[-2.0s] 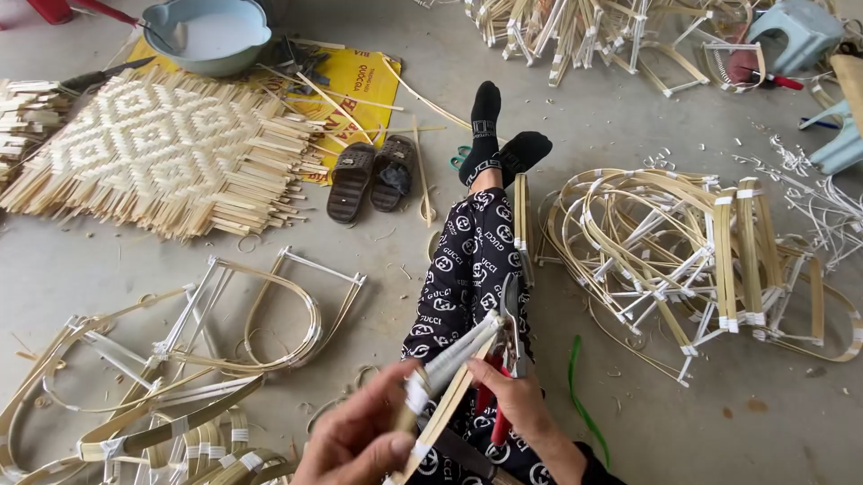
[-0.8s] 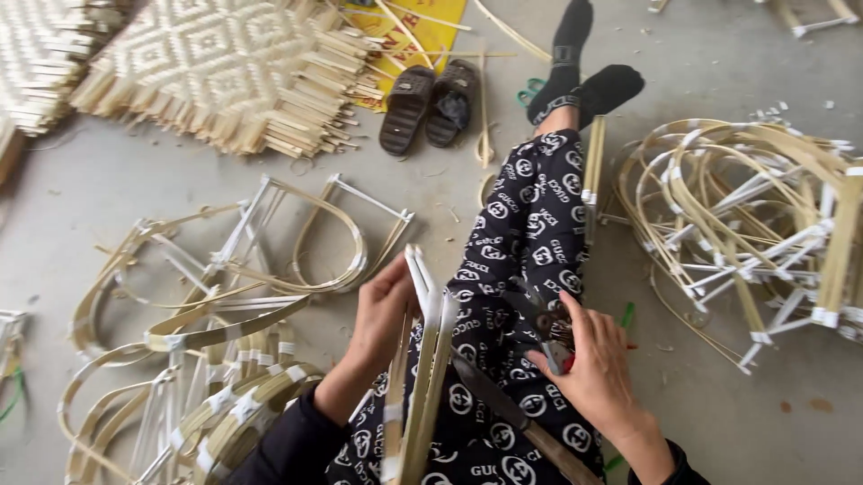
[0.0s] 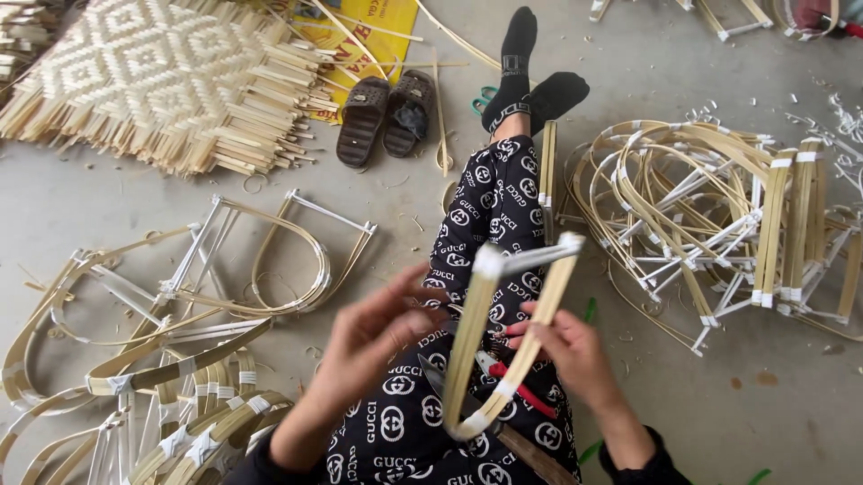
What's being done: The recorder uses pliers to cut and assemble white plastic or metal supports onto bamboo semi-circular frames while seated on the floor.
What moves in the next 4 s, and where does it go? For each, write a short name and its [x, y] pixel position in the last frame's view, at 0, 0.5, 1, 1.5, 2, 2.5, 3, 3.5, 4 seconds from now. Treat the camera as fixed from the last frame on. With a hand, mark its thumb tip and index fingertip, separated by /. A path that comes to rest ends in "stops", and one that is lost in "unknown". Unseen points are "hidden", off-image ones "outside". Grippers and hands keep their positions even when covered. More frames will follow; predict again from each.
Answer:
knife with wooden handle: [506, 434] [506, 434] [506, 434] [506, 434] [457, 395] [510, 401] [443, 411] [466, 402] [480, 403]
bamboo arch frame with white crossbar: [506, 330] [534, 351] [531, 383] [516, 379] [455, 337] [467, 384] [454, 406] stops
left hand: [429, 337]/[429, 267] [502, 395]/[510, 368] [477, 412]/[483, 384] [474, 410]/[487, 385] [395, 366]/[413, 342] [397, 408]/[415, 394] [407, 384]/[429, 378] stops
right hand: [535, 326]/[519, 309] [539, 326]/[526, 299] [568, 324]/[543, 323] [560, 326]/[547, 338] [452, 410]/[454, 379] [486, 350]/[471, 318] [447, 400]/[434, 365] [461, 391]/[438, 366] [460, 378]/[434, 364]

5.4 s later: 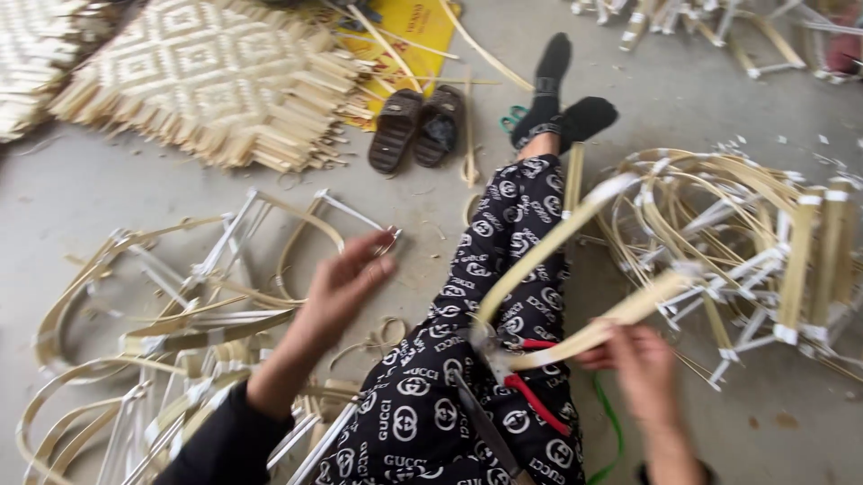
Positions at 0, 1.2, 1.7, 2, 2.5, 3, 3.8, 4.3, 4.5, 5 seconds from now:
red-handled pruning pliers: [519, 370] hidden [575, 354] [560, 373] [528, 366] stops
bamboo arch frame with white crossbar: [330, 245] [371, 318] [418, 403] [405, 403] [472, 412] [500, 424] [507, 428] [512, 426] [504, 422] [407, 392]
left hand: [390, 267]/[391, 232] [282, 261]/[265, 225] [465, 351]/[487, 332] [456, 342]/[482, 331] [482, 356]/[500, 353] [499, 372]/[515, 364] [494, 373]/[510, 361] [495, 374]/[518, 367] [485, 362]/[506, 355] [410, 293]/[425, 276]
right hand: [612, 328]/[597, 324] [567, 323]/[548, 316] [557, 381]/[557, 350] [541, 382]/[549, 348] [492, 383]/[530, 312] [505, 364]/[526, 346] [507, 369]/[524, 351] [496, 365]/[519, 344] [496, 363]/[517, 327] [499, 429]/[492, 396]

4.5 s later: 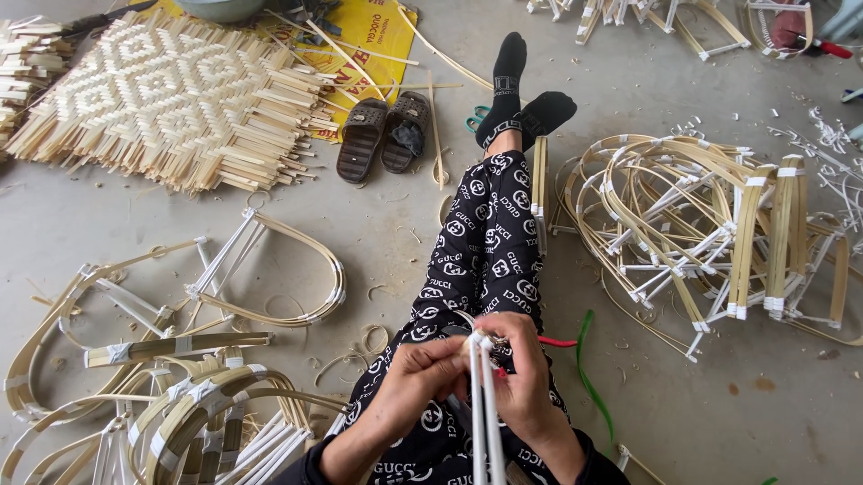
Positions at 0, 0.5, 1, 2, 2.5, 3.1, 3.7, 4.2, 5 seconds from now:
red-handled pruning pliers: [502, 353] [502, 353] [502, 353] [502, 353] [514, 335] [581, 357] [501, 395] [495, 393] [513, 362]
bamboo arch frame with white crossbar: [480, 411] [389, 392] [486, 315] [437, 401] [440, 426] [453, 422] [450, 434] [445, 439] [637, 255]
left hand: [462, 355]/[483, 347] [385, 294]/[400, 277] [400, 325]/[412, 276] [476, 336]/[498, 319] [450, 368]/[472, 363] [452, 368]/[469, 362] [458, 380]/[477, 372] [456, 389]/[476, 376] [362, 288]/[341, 269]
right hand: [472, 356]/[489, 319] [481, 420]/[474, 388] [524, 324]/[520, 305] [455, 387]/[451, 379] [513, 368]/[529, 318] [547, 372]/[571, 329] [503, 424]/[499, 363] [489, 392]/[492, 370] [694, 306]/[684, 308]

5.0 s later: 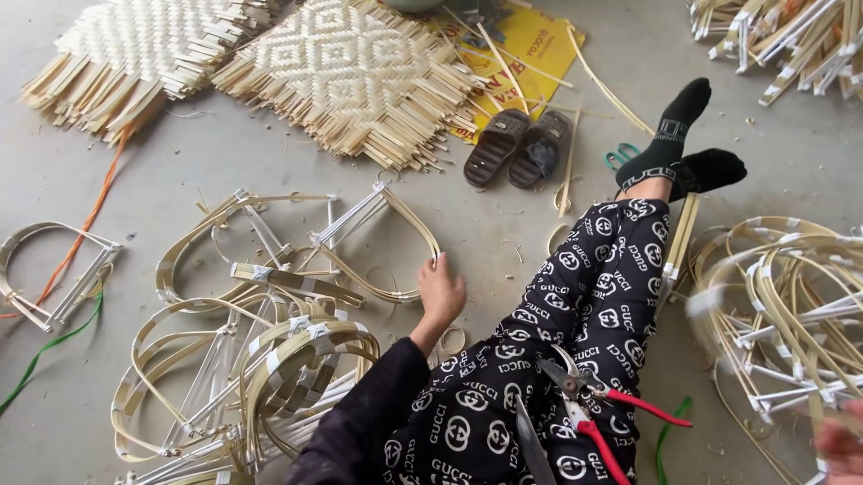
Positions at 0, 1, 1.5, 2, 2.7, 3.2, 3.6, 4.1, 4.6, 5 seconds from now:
red-handled pruning pliers: [587, 401] [587, 401] [587, 401] [587, 401] [666, 422] [595, 437] [574, 446] [603, 412] [630, 371] [616, 380]
bamboo arch frame with white crossbar: [382, 244] [590, 356] [595, 400] [538, 381] [526, 435] [524, 440] [527, 454] [534, 435] [589, 395] [582, 431]
left hand: [458, 279]/[444, 255] [502, 470]/[513, 465] [545, 415]/[567, 430] [488, 278]/[494, 249] [540, 384]/[558, 392] [540, 396]/[556, 402] [546, 422]/[570, 427] [529, 389]/[550, 384] [535, 456]/[565, 410] [587, 370]/[597, 347]
right hand: [830, 419]/[814, 417] [609, 364]/[591, 343] [599, 370]/[605, 366] [574, 431]/[596, 383] [646, 420]/[678, 387] [585, 454]/[605, 397] [563, 467]/[591, 402] [580, 409]/[589, 412] [584, 378]/[578, 373] [563, 395]/[562, 384]

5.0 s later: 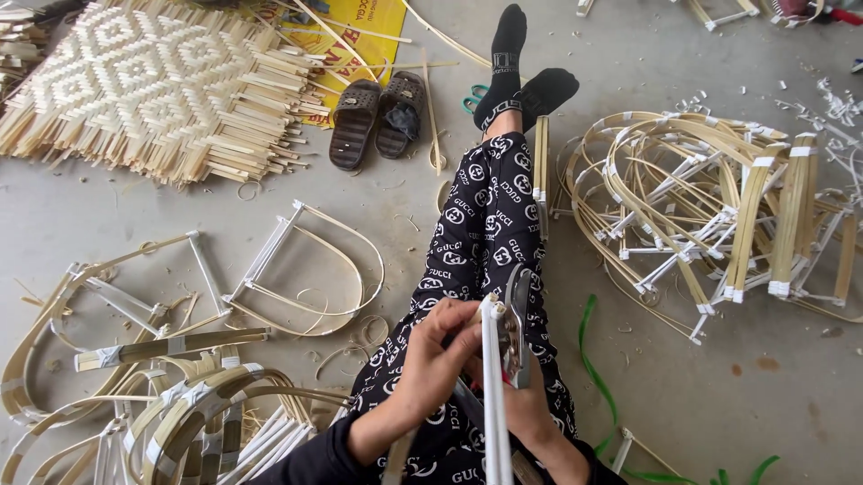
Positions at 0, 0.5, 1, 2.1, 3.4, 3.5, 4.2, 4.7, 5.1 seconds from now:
red-handled pruning pliers: [515, 330] [554, 374] [519, 395] [502, 387] [496, 352] stops
bamboo arch frame with white crossbar: [479, 397] [463, 421] [461, 425] [467, 423] [452, 317] [478, 325] [610, 265] [820, 170] [820, 170]
bamboo arch frame with white crossbar: [317, 260] [317, 260] [317, 260] [317, 260] [317, 260] [317, 260] [348, 211] [465, 321] [454, 321]
left hand: [482, 333]/[486, 308] [468, 377]/[488, 362] [467, 376]/[485, 373] [463, 386]/[486, 379] [372, 266]/[369, 238] [390, 268]/[393, 240] [388, 293]/[390, 280] [413, 455]/[464, 407] [378, 289]/[362, 248]
right hand: [476, 361]/[474, 350] [536, 389]/[529, 377] [510, 405]/[511, 386] [496, 396]/[500, 370] [529, 338]/[525, 310] [541, 341]/[536, 325] [550, 321]/[534, 306] [504, 307]/[489, 301] [508, 336]/[505, 318]

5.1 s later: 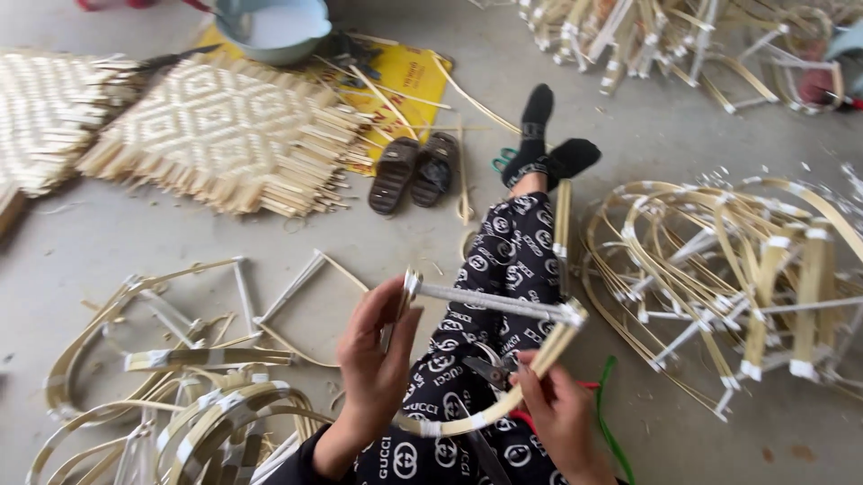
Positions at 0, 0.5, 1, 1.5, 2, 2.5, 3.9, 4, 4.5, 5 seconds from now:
red-handled pruning pliers: [507, 380] [518, 385] [552, 424] [526, 432] [541, 392] [536, 394] [536, 394] [536, 394] [536, 394] [550, 380]
bamboo arch frame with white crossbar: [475, 353] [424, 413] [470, 451] [476, 464] [460, 435] [500, 433] [507, 422] [483, 400] [467, 432] [471, 448]
left hand: [414, 316]/[404, 279] [448, 352]/[467, 343] [480, 400]/[498, 399] [489, 418]/[509, 412] [473, 388]/[492, 382] [499, 389]/[516, 380] [465, 362]/[479, 340] [426, 333]/[434, 302] [495, 387]/[508, 364] [479, 393]/[498, 389]
right hand: [523, 376]/[520, 359] [514, 427]/[541, 359] [540, 433]/[551, 400] [516, 452]/[523, 392] [528, 406]/[544, 384] [497, 382]/[522, 357] [511, 392]/[527, 347] [539, 392]/[529, 350] [483, 408]/[471, 405] [543, 415]/[567, 376]

